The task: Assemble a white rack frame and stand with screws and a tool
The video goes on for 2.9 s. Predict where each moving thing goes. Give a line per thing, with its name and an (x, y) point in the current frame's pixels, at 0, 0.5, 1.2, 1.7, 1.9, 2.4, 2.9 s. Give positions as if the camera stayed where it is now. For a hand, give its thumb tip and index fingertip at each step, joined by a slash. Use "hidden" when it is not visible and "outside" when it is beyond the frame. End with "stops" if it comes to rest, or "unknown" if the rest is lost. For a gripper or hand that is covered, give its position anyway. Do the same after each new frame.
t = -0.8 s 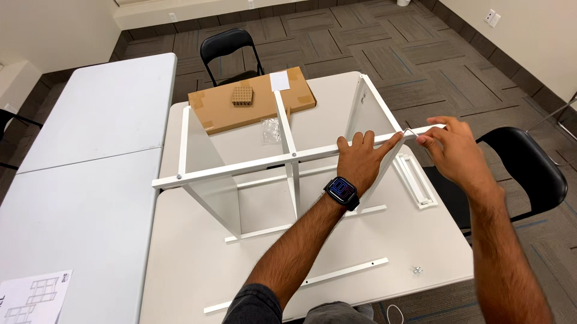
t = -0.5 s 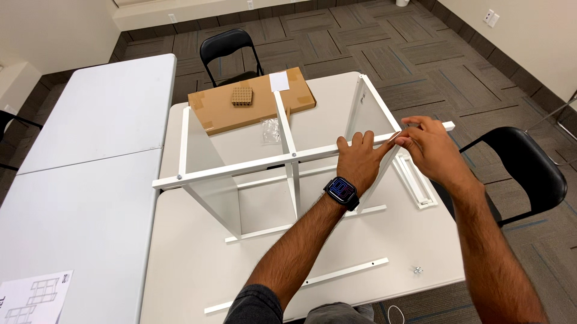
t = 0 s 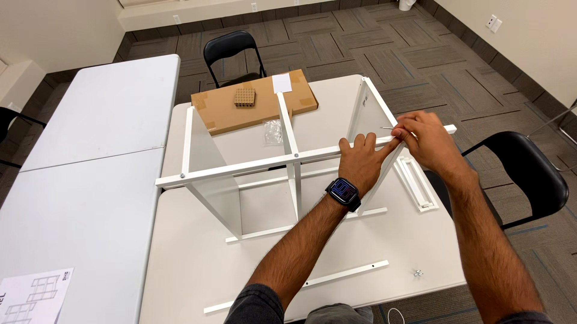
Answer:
small metal Allen key: (389, 129) (405, 132) (402, 128) (395, 123) (393, 121) (386, 115) (379, 135)
left hand: (377, 158)/(397, 137) (377, 162)/(393, 140) (376, 157)/(395, 137) (375, 153)/(399, 134) (375, 153)/(400, 133) (378, 164)/(396, 136) (383, 172)/(382, 146)
right hand: (394, 130)/(397, 133) (388, 131)/(400, 134) (385, 123)/(404, 132) (388, 119)/(404, 130) (387, 118)/(404, 129) (385, 117)/(396, 121) (377, 139)/(381, 139)

